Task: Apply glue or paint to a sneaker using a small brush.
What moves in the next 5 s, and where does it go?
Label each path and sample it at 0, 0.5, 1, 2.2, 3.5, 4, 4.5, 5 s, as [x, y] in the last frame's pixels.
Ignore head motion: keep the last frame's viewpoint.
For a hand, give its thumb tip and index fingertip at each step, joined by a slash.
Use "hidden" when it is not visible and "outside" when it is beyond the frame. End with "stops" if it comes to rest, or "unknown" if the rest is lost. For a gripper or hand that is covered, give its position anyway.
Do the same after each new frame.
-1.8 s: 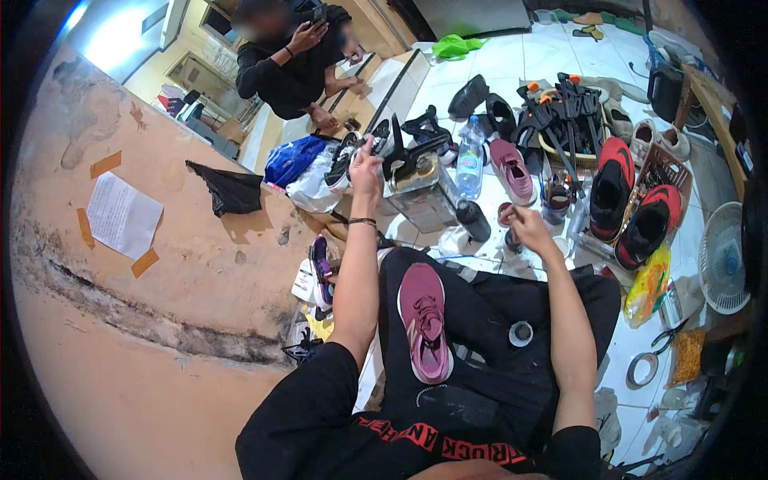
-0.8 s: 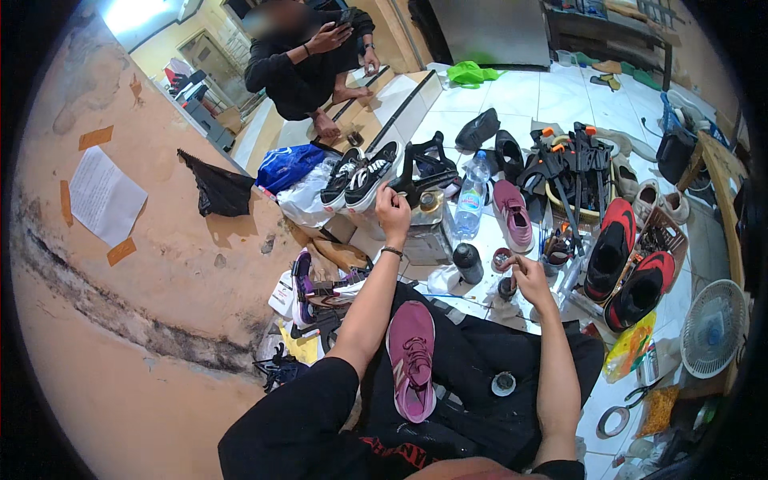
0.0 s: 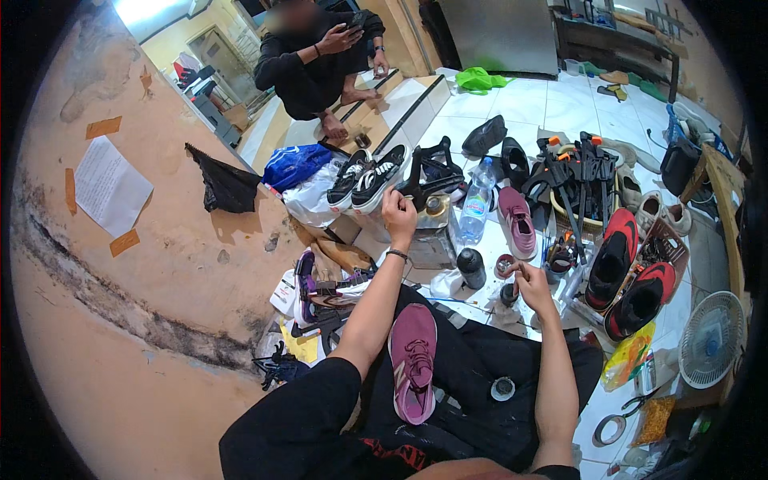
small wooden-handled brush: [515, 268] [514, 269] [515, 272] [527, 303] [519, 390] [518, 392] [538, 387] [546, 393]
left hand: [404, 198]/[399, 205] [404, 199]/[400, 204] [404, 199]/[400, 203] [475, 282]/[480, 270] [426, 313]/[429, 309] stops
right hand: [516, 273]/[509, 273] [516, 272]/[509, 274] [516, 273]/[508, 275] [514, 289]/[502, 284] [509, 391]/[519, 386] [510, 394]/[517, 387] [526, 387]/[532, 386] [544, 390]/[546, 389]

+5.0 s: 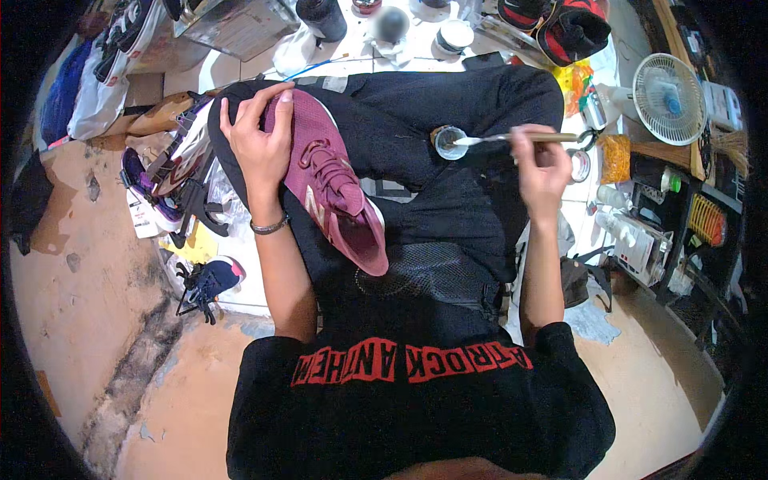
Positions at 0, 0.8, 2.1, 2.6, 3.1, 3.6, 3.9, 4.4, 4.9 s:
small wooden-handled brush: [516, 137] [474, 135] [512, 113] [360, 77] [359, 73] [360, 69] [362, 70] [353, 72] [359, 70]
left hand: [291, 96]/[290, 87] [290, 96]/[290, 86] [283, 115]/[281, 93] [297, 106]/[294, 87] stops
right hand: [513, 133]/[514, 131] [464, 142]/[472, 135] [519, 107]/[506, 103] [343, 76]/[351, 69] [343, 73]/[351, 67] [349, 66]/[354, 65] stops

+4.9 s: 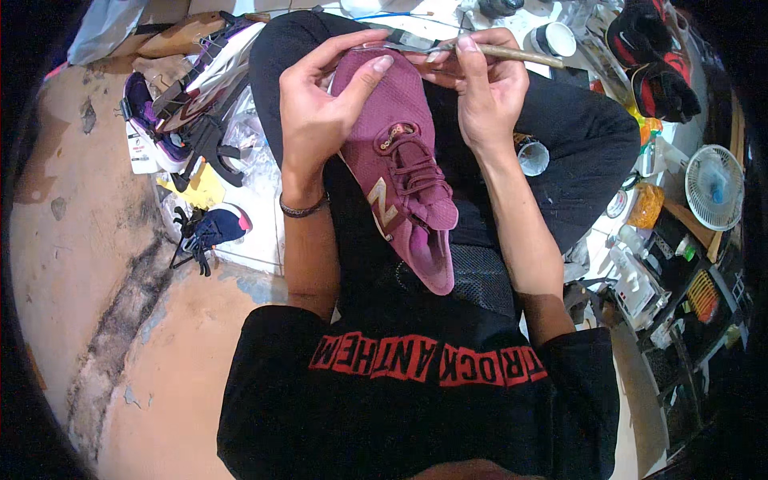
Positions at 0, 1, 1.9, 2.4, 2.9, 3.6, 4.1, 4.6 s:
right hand: [466, 42]/[465, 38] [458, 35]/[457, 32] [447, 35]/[449, 29] [464, 38]/[467, 34] [442, 37]/[446, 33] [462, 41]/[462, 37] [454, 35]/[455, 31] [462, 39]/[462, 35]

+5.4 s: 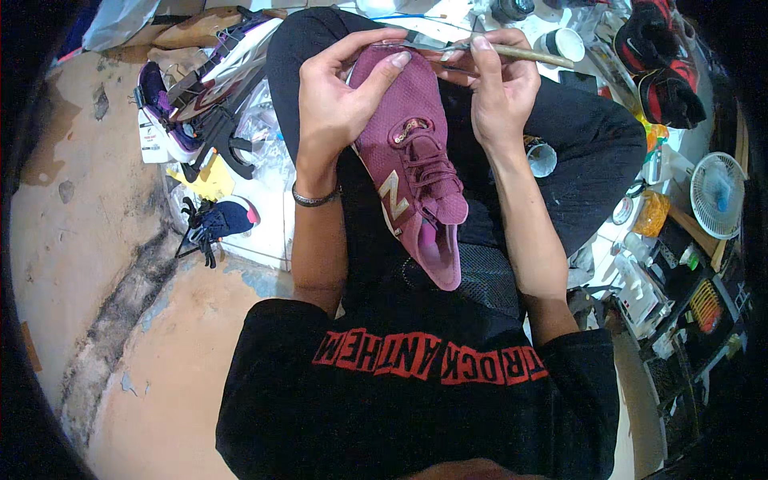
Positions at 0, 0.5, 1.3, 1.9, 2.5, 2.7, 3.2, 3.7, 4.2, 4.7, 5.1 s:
small wooden-handled brush: [484, 47] [619, 144] [547, 160] [566, 159] [584, 172] [584, 171] [581, 172] [583, 159] [514, 53] [486, 62] [480, 60]
left hand: [406, 60]/[403, 35] [386, 43]/[386, 36] [306, 29]/[342, 48] [325, 33]/[325, 37] [331, 35]/[353, 51] [342, 35]/[350, 48] [349, 40]/[355, 57] [357, 52]/[360, 66] [377, 65]/[350, 74] [395, 70]/[369, 54] [396, 69]/[371, 54]
right hand: [481, 40]/[481, 36] [607, 136]/[605, 124] [539, 161]/[548, 154] [554, 157]/[561, 155] [577, 164]/[578, 172] [581, 161]/[581, 170] [573, 160]/[570, 163] [569, 155]/[579, 146] [497, 49]/[502, 39] [458, 58]/[459, 50] [453, 54]/[451, 49]

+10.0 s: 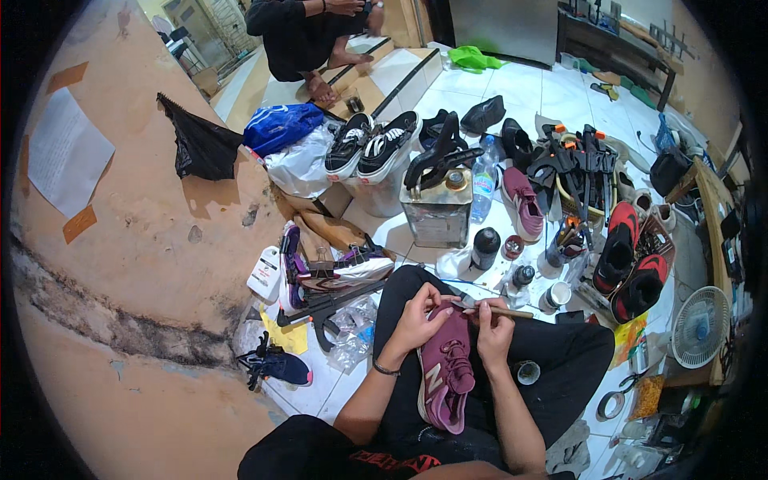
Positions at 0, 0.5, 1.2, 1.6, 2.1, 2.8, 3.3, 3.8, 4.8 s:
small wooden-handled brush: [493, 310] [494, 309] [495, 309] [496, 305] [495, 306] [502, 309] [495, 309] [510, 304] [588, 345]
left hand: [448, 310]/[438, 303] [450, 311]/[438, 304] [451, 310]/[438, 304] [449, 307]/[438, 301] [450, 309]/[437, 307] [451, 311]/[438, 306] [451, 310]/[439, 302] [463, 304]/[452, 294] [438, 285]/[440, 301]
right hand: [484, 303]/[477, 306] [487, 303]/[479, 307] [487, 304]/[480, 308] [488, 299]/[480, 303] [487, 301]/[479, 304] [492, 303]/[483, 306] [487, 299]/[483, 301] [516, 295]/[506, 296] [587, 337]/[582, 336]

